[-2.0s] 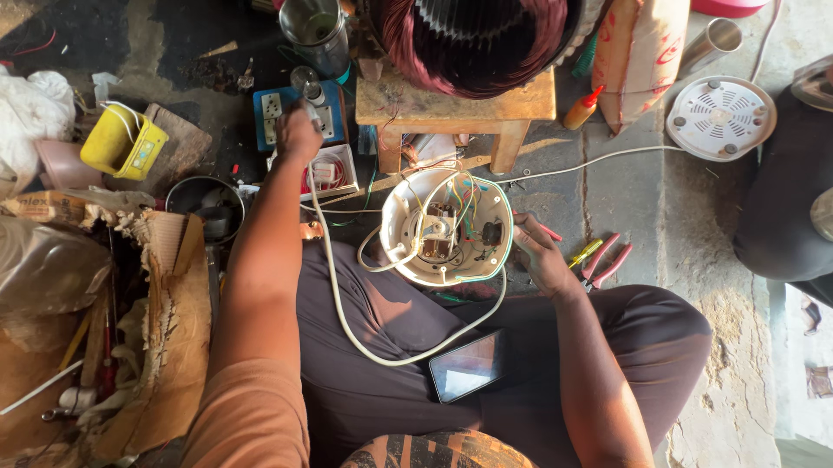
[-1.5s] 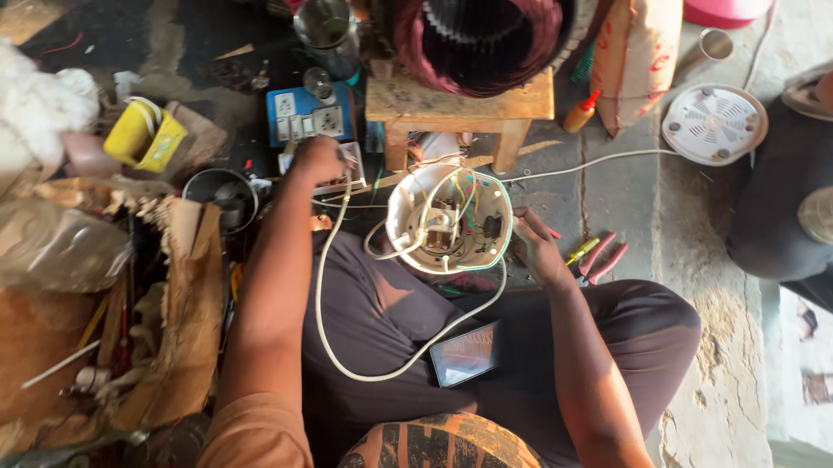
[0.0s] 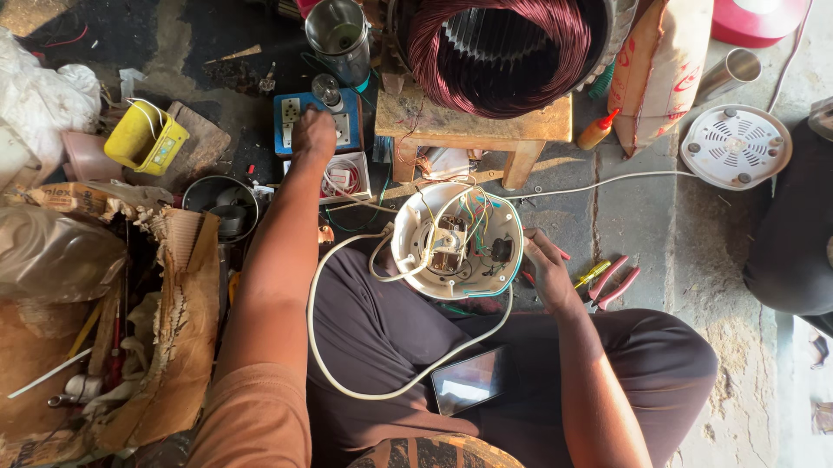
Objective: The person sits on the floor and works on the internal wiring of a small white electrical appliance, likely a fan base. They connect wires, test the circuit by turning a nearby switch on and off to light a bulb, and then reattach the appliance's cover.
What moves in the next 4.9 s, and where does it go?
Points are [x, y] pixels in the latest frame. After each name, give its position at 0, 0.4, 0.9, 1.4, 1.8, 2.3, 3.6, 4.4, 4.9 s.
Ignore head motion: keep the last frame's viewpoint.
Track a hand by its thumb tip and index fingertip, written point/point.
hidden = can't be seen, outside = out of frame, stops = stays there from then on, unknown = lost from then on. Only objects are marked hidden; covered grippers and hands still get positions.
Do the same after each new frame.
white appliance body with motor and wiring: [457, 241] [460, 241] [455, 238] [460, 238] [489, 241] [487, 253] [470, 255] [465, 237] [474, 235]
white power cord with plug: [325, 373] [333, 376] [323, 360] [342, 369] [342, 382] [359, 396] [370, 402] [407, 372] [406, 372]
left hand: [321, 124]/[324, 130] [333, 121]/[333, 116] [337, 121]/[325, 109] [402, 202]/[399, 205] [427, 232]/[429, 233] [429, 214]/[421, 191] [432, 224]/[427, 212] [447, 228]/[436, 223] [449, 227]/[444, 217]
right hand: [528, 240]/[513, 240] [528, 240]/[514, 240] [525, 245]/[514, 243] [529, 248]/[520, 242] [554, 218]/[540, 216] [447, 243]/[449, 224] [504, 255]/[505, 242] [509, 270]/[505, 260] [518, 264]/[516, 252]

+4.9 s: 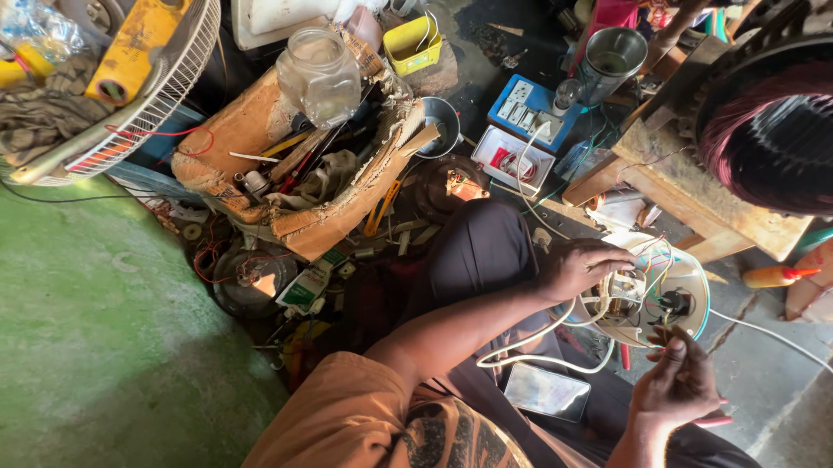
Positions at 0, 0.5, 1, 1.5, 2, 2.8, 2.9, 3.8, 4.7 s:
white vented appliance cover: outside outside outside outside outside outside outside [621, 184] [640, 246]
white appliance body with motor and wiring: [647, 289] [645, 294] [645, 307] [611, 285] [606, 299] [639, 299] [648, 294] [626, 294] [663, 308]
white power cord with plug: [482, 361] [483, 368] [459, 345] stops
left hand: [626, 268]/[628, 257] [613, 260]/[613, 254] [608, 264]/[612, 241] [592, 246]/[589, 217] [632, 243]/[636, 230] [637, 220]/[637, 215] [657, 228]/[657, 227] [580, 165]/[612, 181] [604, 247]/[604, 240]
right hand: [678, 337]/[675, 328] [679, 340]/[690, 321] [716, 399]/[728, 376] [818, 362]/[832, 377] outside outside outside/[815, 451] [647, 247]/[670, 235] [718, 296]/[743, 274]

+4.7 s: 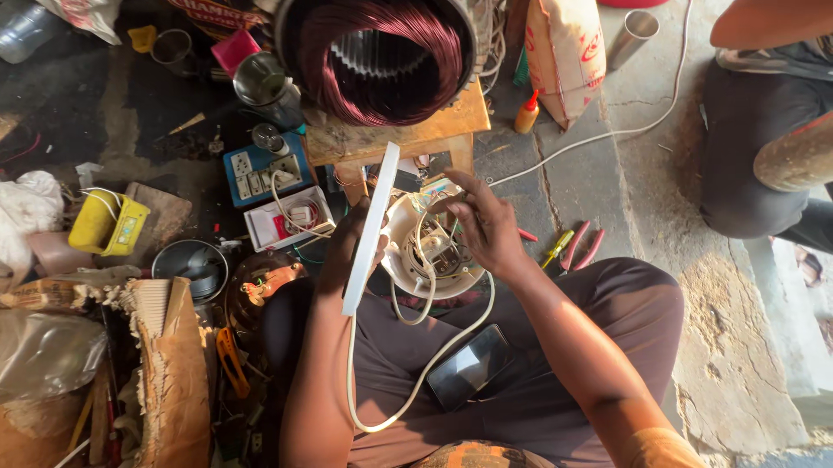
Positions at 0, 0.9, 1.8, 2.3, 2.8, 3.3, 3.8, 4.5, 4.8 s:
white vented appliance cover: [371, 229] [387, 228] [389, 227] [393, 230] [391, 232] [362, 228] [355, 233] [377, 242] [382, 243]
left hand: [381, 230]/[383, 219] [366, 204]/[391, 203] [365, 203]/[387, 204] [368, 205]/[385, 200] [369, 205]/[380, 200] [333, 203]/[349, 199] [323, 204]/[338, 198] [344, 207]/[353, 200] [351, 209]/[359, 200]
right hand: [454, 204]/[450, 176] [439, 206]/[441, 194] [443, 204]/[442, 194] [446, 208]/[443, 197] [440, 208]/[444, 200] [480, 210]/[482, 200] [483, 234]/[484, 211] [450, 221]/[454, 213] [447, 220]/[451, 211]

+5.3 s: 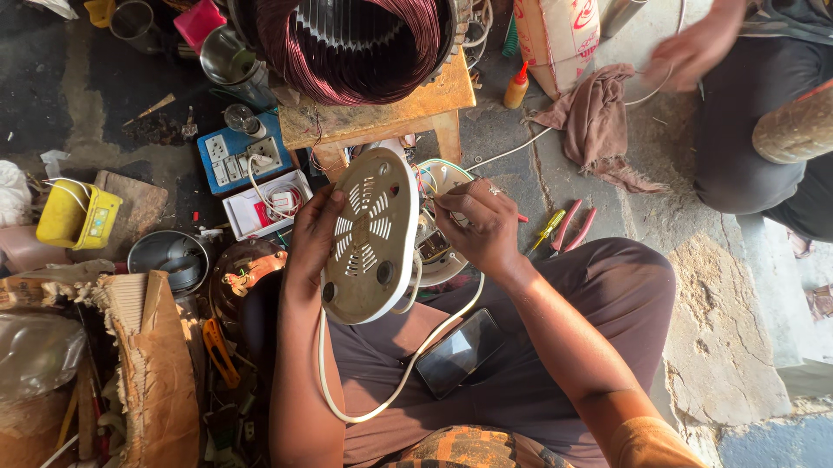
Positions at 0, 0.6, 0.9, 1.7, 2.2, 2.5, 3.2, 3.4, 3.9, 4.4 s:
white vented appliance cover: [370, 234] [370, 233] [374, 235] [375, 236] [376, 235] [376, 239] [386, 230] [384, 224] [436, 175] [430, 181]
white appliance body with motor and wiring: [440, 226] [439, 225] [440, 225] [439, 227] [440, 226] [438, 224] [451, 226] [459, 224] [408, 244] [408, 251]
left hand: [339, 195]/[348, 185] [340, 195]/[350, 186] [340, 195]/[350, 185] [341, 194]/[351, 185] [350, 196]/[355, 185] [354, 196]/[356, 183] [352, 191]/[351, 183] [344, 188]/[339, 177] [356, 226]/[354, 233] [372, 274]/[371, 260]
right hand: [437, 207]/[441, 201] [439, 203]/[446, 202] [439, 204]/[445, 202] [438, 204]/[444, 202] [437, 204]/[443, 203] [440, 208]/[444, 203] [446, 206]/[448, 195] [461, 179]/[454, 165] [488, 166]/[479, 139] [487, 173]/[483, 144]

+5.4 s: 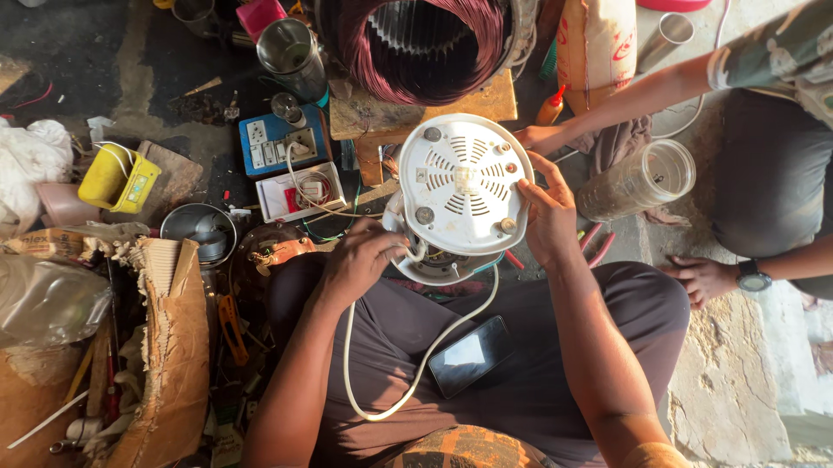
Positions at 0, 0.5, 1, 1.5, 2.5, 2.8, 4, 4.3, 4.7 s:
white vented appliance cover: [465, 183] [462, 189] [442, 204] [435, 202] [444, 218] [443, 219] [448, 236] [449, 237] [480, 249]
white appliance body with motor and wiring: [442, 257] [439, 259] [449, 268] [449, 268] [457, 269] [454, 270] [419, 240] [406, 229] [406, 229]
left hand: [401, 252]/[403, 240] [391, 241]/[381, 235] [391, 233]/[375, 199] [379, 226]/[368, 195] [389, 230]/[378, 194] [381, 222]/[379, 197] [400, 281]/[385, 235] [410, 290]/[393, 250] [445, 322]/[416, 273]
right hand: [522, 183]/[526, 155] [518, 191]/[524, 158] [470, 260]/[508, 220] [490, 282]/[490, 256] [519, 225]/[509, 209] [504, 228]/[511, 213] [497, 206]/[502, 180] [497, 217]/[506, 196] [531, 213]/[529, 201]

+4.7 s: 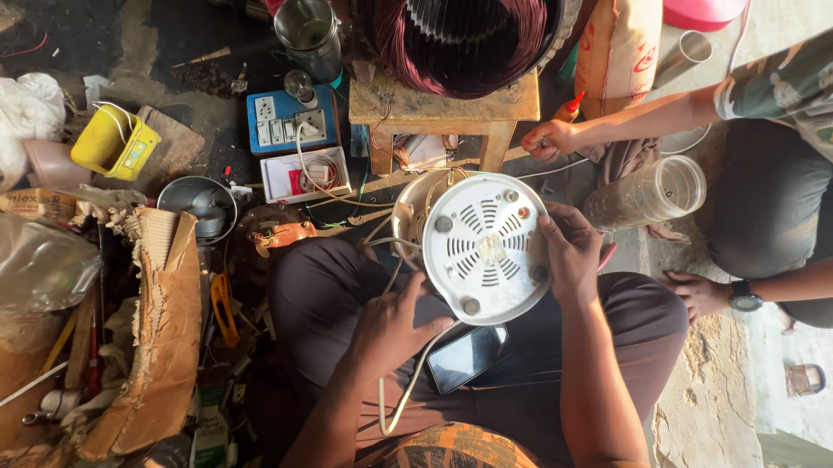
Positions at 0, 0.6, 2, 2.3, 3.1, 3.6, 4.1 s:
white vented appliance cover: [488, 248] [466, 240] [463, 225] [457, 225] [455, 222] [459, 232] [459, 231]
white appliance body with motor and wiring: [423, 221] [458, 229] [484, 230] [487, 230] [478, 224] [491, 226] [490, 217]
left hand: [450, 320]/[424, 268] [412, 275]/[393, 237] [428, 187]/[415, 169] [426, 191]/[415, 174] [430, 163]/[431, 161] [446, 177]/[444, 169] [440, 164]/[449, 172]
right hand: [543, 216]/[542, 204] [518, 208]/[514, 188] [510, 174]/[505, 163] [518, 197]/[507, 179] [516, 197]/[506, 175] [520, 197]/[510, 176] [522, 195]/[509, 173]

